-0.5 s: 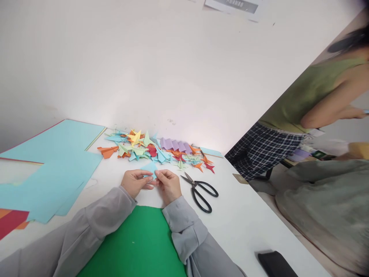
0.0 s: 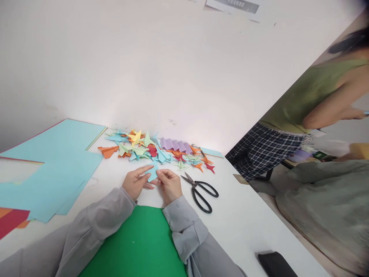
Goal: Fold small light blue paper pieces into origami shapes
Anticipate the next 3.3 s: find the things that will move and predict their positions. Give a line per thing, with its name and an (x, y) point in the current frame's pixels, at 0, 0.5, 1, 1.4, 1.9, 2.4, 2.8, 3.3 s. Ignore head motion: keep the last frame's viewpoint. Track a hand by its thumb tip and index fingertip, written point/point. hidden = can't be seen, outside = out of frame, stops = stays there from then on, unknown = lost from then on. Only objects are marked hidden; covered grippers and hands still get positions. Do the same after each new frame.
small light blue folded paper: (152, 174) (153, 175) (154, 174) (156, 177) (157, 178) (156, 182) (155, 179) (153, 171)
left hand: (155, 174)/(154, 167) (152, 176)/(158, 169) (149, 181)/(161, 175) (152, 179)/(161, 176) (154, 184)/(162, 186) (154, 178)/(159, 174) (156, 181)/(155, 170) (154, 175)/(148, 160)

